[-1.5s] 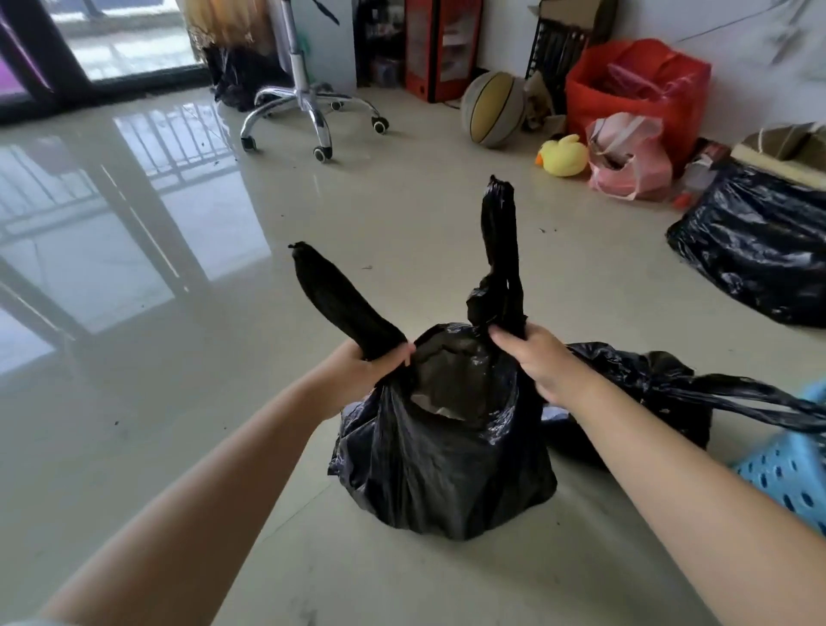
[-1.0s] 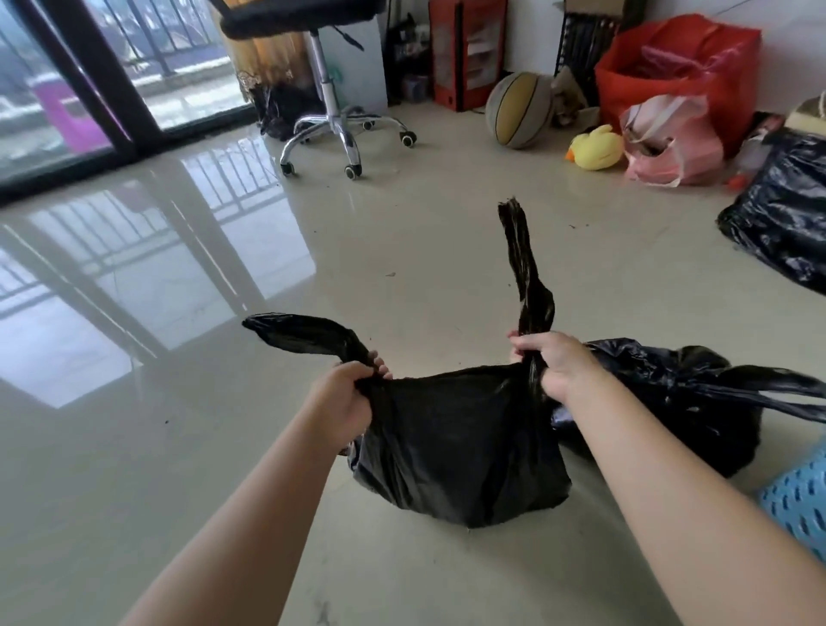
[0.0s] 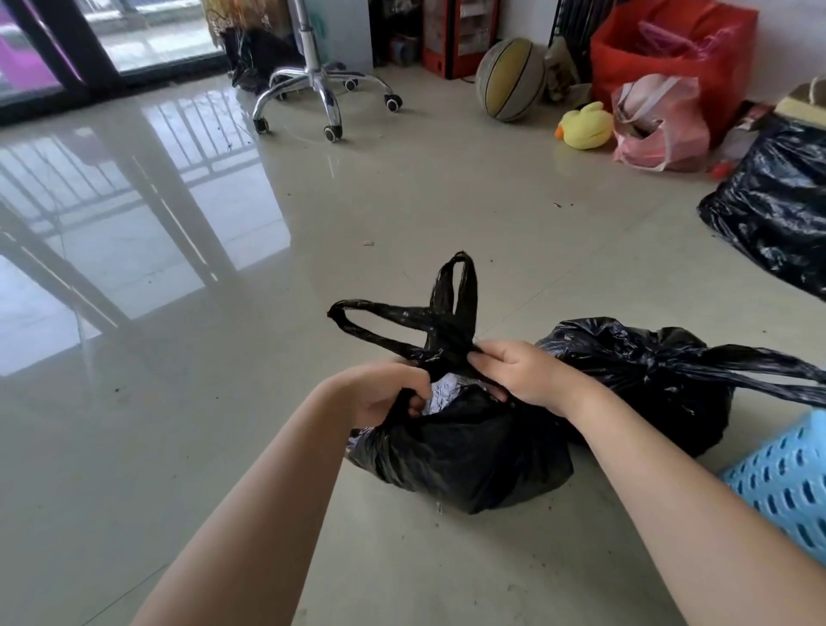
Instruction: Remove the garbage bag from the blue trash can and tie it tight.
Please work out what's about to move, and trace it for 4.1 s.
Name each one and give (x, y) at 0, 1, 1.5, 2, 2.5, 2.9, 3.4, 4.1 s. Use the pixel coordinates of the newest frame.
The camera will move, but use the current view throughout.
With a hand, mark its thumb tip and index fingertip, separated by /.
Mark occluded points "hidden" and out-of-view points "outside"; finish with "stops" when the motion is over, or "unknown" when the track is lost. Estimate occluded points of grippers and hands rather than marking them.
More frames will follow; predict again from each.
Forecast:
black garbage bag: (462, 445) (460, 430) (465, 434) (462, 428) (454, 448) (449, 441) (457, 451) (445, 512)
left hand: (432, 400)/(424, 390) (421, 360)/(420, 349) (410, 355)/(394, 350) (333, 287)/(347, 330) (342, 381)/(327, 419) (303, 353)/(308, 357) (395, 365)/(403, 378) (449, 401)/(440, 412)
right hand: (462, 352)/(470, 382) (448, 348)/(453, 363) (486, 302)/(477, 335) (531, 264)/(540, 294) (581, 352)/(596, 373) (567, 348)/(564, 348) (548, 343)/(526, 360) (511, 380)/(522, 398)

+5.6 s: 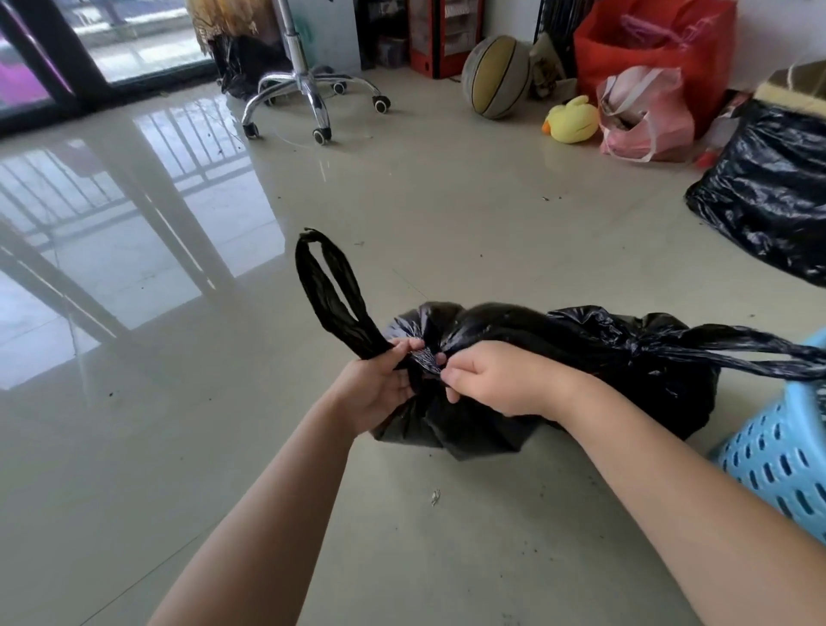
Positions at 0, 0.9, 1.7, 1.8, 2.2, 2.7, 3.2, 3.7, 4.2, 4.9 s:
black garbage bag: (465, 387) (496, 484) (478, 479) (476, 484) (471, 493) (474, 503) (478, 505) (460, 512) (462, 511) (482, 513)
left hand: (410, 344)/(424, 346) (433, 431)/(423, 417) (428, 402)/(447, 391) (429, 402)/(452, 397) (436, 412)/(441, 398) (443, 423)/(438, 416) (384, 340)/(384, 383) (351, 378)/(350, 415) (379, 370)/(367, 411) (458, 392)/(447, 361)
right hand: (438, 366)/(451, 399) (478, 406)/(442, 393) (477, 402)/(460, 389) (481, 409)/(460, 396) (467, 429)/(461, 419) (472, 415)/(436, 403) (482, 424)/(487, 424) (472, 465)/(499, 484) (476, 448)/(486, 451) (657, 371)/(640, 337)

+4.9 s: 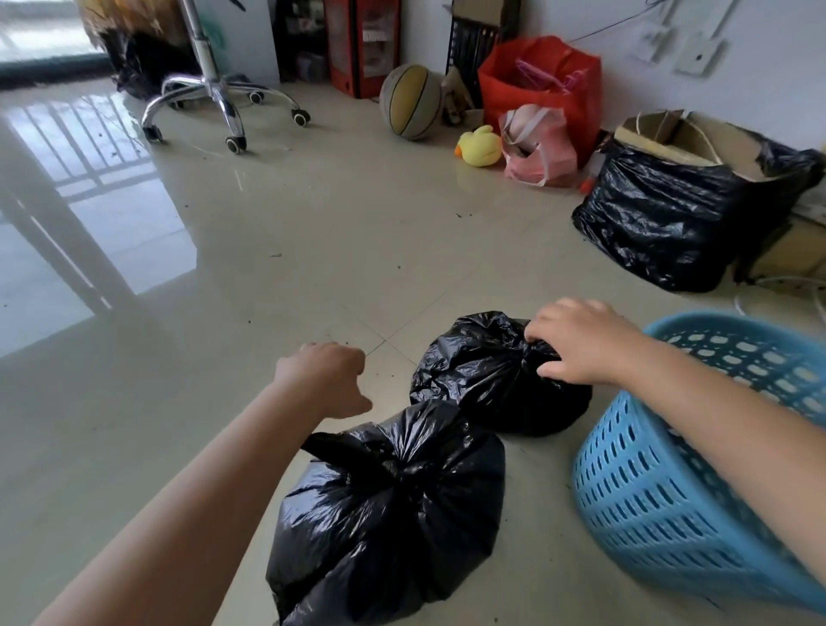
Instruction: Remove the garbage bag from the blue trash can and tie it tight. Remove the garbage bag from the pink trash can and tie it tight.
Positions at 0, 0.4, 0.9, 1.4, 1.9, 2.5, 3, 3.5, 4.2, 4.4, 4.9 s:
black garbage bag: (390, 510) (392, 514) (392, 497) (335, 413) outside hidden hidden hidden hidden hidden hidden
black garbage bag: (501, 374) (504, 377) (505, 360) (535, 202) hidden hidden hidden hidden hidden hidden hidden
left hand: (365, 395)/(356, 366) (328, 387)/(333, 401) (399, 283)/(405, 276) (337, 12)/(377, 12) unknown
right hand: (535, 363)/(523, 334) (595, 324)/(590, 340) (514, 260)/(495, 261) (611, 18)/(604, 10) unknown

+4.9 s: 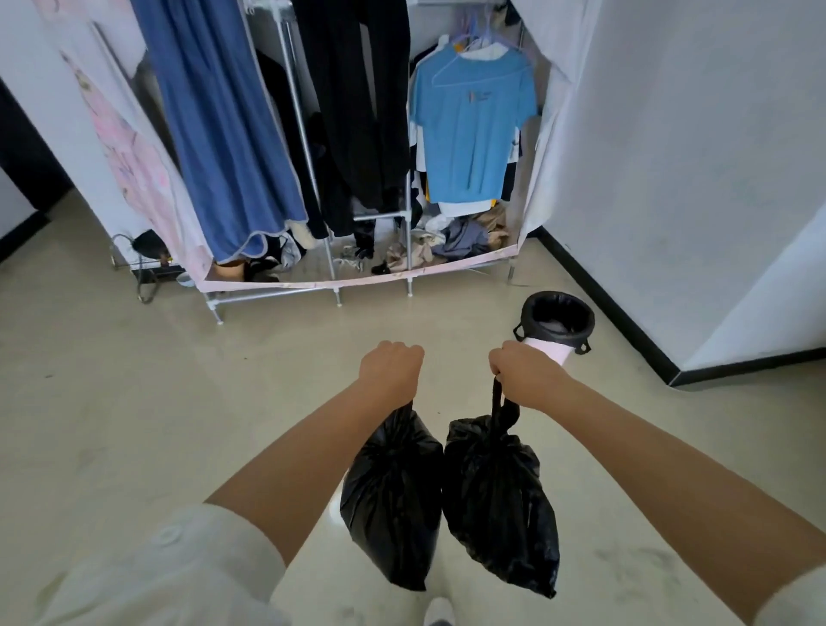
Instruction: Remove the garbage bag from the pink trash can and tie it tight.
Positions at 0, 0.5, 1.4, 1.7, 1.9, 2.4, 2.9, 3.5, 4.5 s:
black garbage bag: (392, 493) (439, 357) (442, 326) (438, 337) stops
black garbage bag: (501, 503) (506, 345) (482, 311) (477, 324) stops
left hand: (404, 363)/(405, 359) (463, 248)/(458, 251) (455, 271)/(454, 273) (459, 294)/(457, 294) (462, 292)/(459, 290) (513, 277)/(508, 277) (565, 298)/(558, 298) (581, 334)/(571, 330) (571, 331)/(564, 336)
right hand: (508, 369)/(502, 375) (517, 252)/(513, 258) (492, 268)/(489, 271) (487, 289)/(483, 291) (489, 286)/(487, 287) (528, 267)/(525, 267) (592, 286)/(589, 288) (602, 340)/(591, 331) (568, 318)/(562, 316)

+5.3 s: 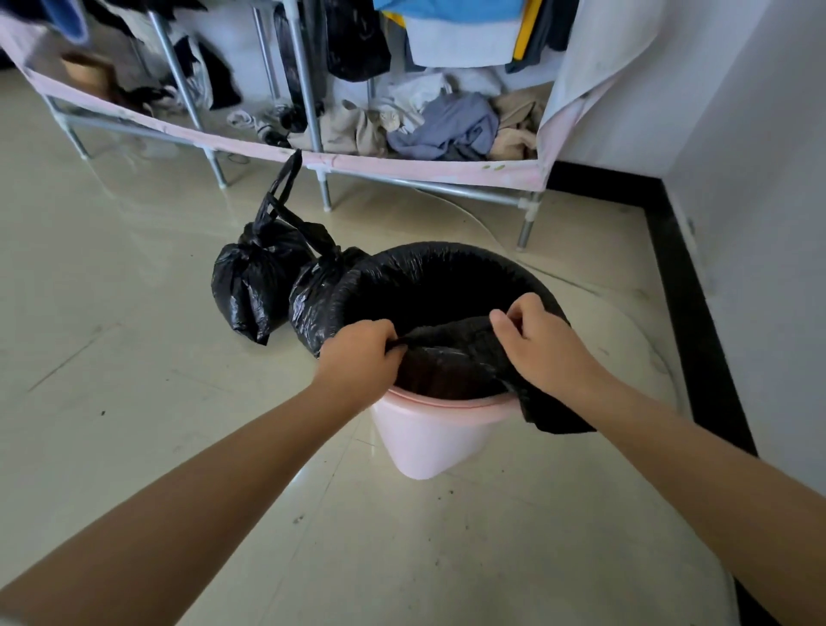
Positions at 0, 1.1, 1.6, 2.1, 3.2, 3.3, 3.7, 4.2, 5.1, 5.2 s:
black garbage bag: (445, 316) (454, 316) (449, 318) (458, 317) (426, 302) (429, 304) (439, 268) (310, 100) outside outside
left hand: (402, 334)/(395, 346) (356, 253)/(356, 273) (382, 263)/(352, 279) (402, 216)/(405, 212) (398, 175)/(384, 188) (388, 158)/(379, 183) (338, 23)/(361, 32) unknown
right hand: (486, 313)/(505, 317) (611, 239)/(614, 258) (570, 207)/(571, 217) (639, 200)/(644, 206) (515, 206)/(523, 223) (550, 208)/(561, 215) (559, 65)/(537, 54) outside outside outside

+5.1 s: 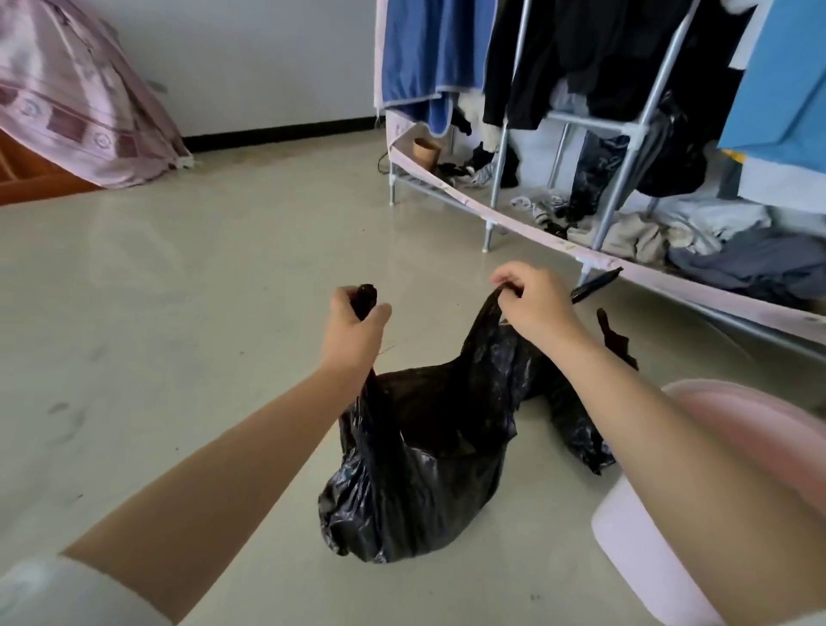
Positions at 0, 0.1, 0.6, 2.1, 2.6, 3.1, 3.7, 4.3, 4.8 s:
black garbage bag: (416, 465) (415, 480) (410, 488) (406, 517) (409, 529) (403, 514) (413, 518) (404, 520) (408, 510)
left hand: (382, 302)/(371, 290) (360, 341)/(348, 307) (361, 426)/(356, 415) (363, 472)/(358, 478) (354, 453)/(363, 482) (361, 473)/(365, 463) (360, 477)/(361, 471) (283, 494)/(291, 528) (332, 503)/(339, 497)
right hand: (509, 290)/(491, 278) (496, 306)/(491, 279) (422, 381)/(446, 339) (396, 438)/(394, 455) (400, 505)/(393, 513) (407, 471)/(399, 472) (401, 401)/(386, 431) (456, 416)/(463, 438) (482, 445)/(482, 463)

